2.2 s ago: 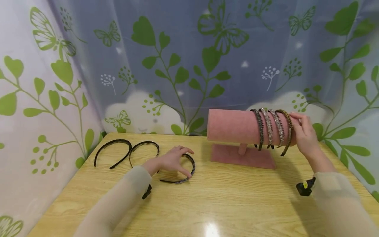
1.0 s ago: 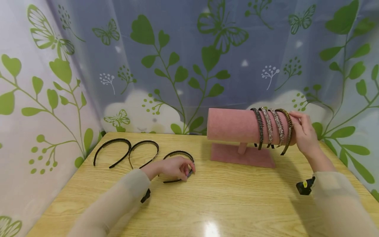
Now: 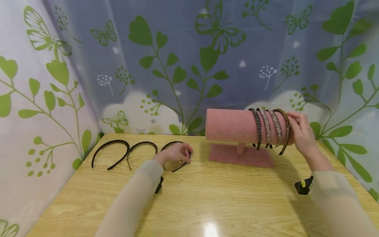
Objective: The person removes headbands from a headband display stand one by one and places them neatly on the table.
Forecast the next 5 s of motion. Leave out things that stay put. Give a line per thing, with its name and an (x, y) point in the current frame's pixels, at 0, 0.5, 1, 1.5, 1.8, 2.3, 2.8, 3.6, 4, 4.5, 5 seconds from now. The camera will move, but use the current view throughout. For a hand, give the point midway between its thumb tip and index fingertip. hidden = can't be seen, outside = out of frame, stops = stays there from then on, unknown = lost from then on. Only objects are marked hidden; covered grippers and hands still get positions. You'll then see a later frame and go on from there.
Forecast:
black toothed headband with bluish stones: (179, 143) (179, 142) (187, 147) stops
dark gray beaded headband: (258, 122) (258, 122) (258, 122) (258, 122) (258, 122) (258, 121) (256, 122) (233, 120) (221, 120) stops
left hand: (192, 156) (190, 154) (196, 142) (229, 122) (249, 115) (256, 116) (254, 120) (233, 119) (223, 119) (220, 117) (221, 120)

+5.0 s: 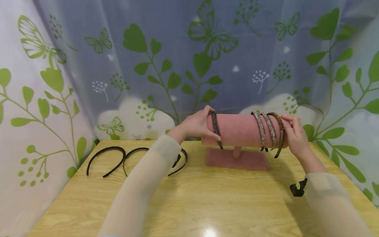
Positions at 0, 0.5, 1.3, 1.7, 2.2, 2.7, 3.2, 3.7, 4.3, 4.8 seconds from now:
dark gray beaded headband: (215, 123) (216, 123) (208, 122) (199, 123) (181, 129) (145, 144) (116, 164) (101, 176) (103, 192) (101, 196)
left hand: (217, 124) (217, 123) (211, 121) (201, 122) (186, 128) (156, 141) (124, 158) (107, 173) (108, 191) (107, 197)

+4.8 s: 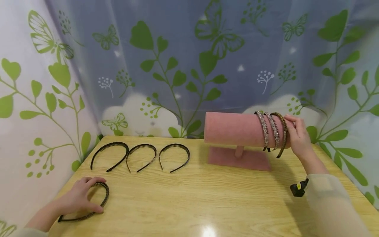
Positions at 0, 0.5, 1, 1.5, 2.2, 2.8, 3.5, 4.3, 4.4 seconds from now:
dark gray beaded headband: (107, 189) (106, 187) (104, 183) (102, 182) (104, 178) stops
left hand: (110, 191) (109, 189) (108, 185) (108, 184) (137, 157) (195, 126) (245, 111) (263, 118) (263, 119)

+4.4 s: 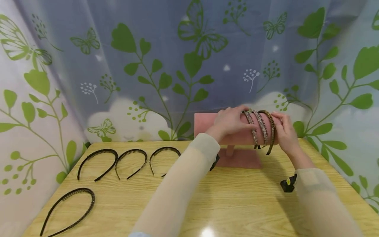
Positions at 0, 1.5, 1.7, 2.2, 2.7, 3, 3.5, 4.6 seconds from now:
silver rhinestone headband: (250, 121) (203, 124) (201, 124) (200, 123) (200, 123) (199, 122) (191, 123) (165, 137)
left hand: (251, 118) (207, 124) (205, 125) (206, 120) (205, 122) (203, 123) (197, 124) (174, 136)

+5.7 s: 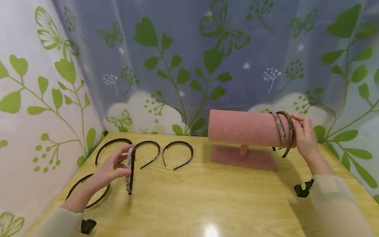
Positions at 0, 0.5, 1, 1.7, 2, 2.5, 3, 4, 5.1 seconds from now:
silver rhinestone headband: (130, 161) (138, 173) (150, 182) (155, 188) (155, 186) (154, 182) (144, 181) (141, 174) (146, 171)
left hand: (138, 155) (142, 170) (152, 180) (158, 184) (159, 176) (159, 179) (149, 176) (148, 167) (239, 116)

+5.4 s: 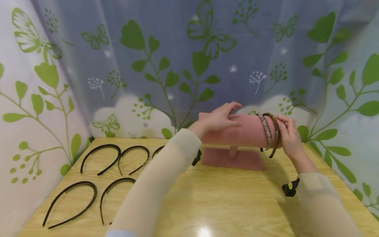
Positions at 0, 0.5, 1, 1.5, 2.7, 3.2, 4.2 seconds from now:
pinkish rhinestone headband: (267, 128) (267, 128) (265, 124) (260, 124) (216, 124) stops
left hand: (241, 116) (260, 118) (264, 123) (257, 126) (217, 124) (216, 114) (218, 123)

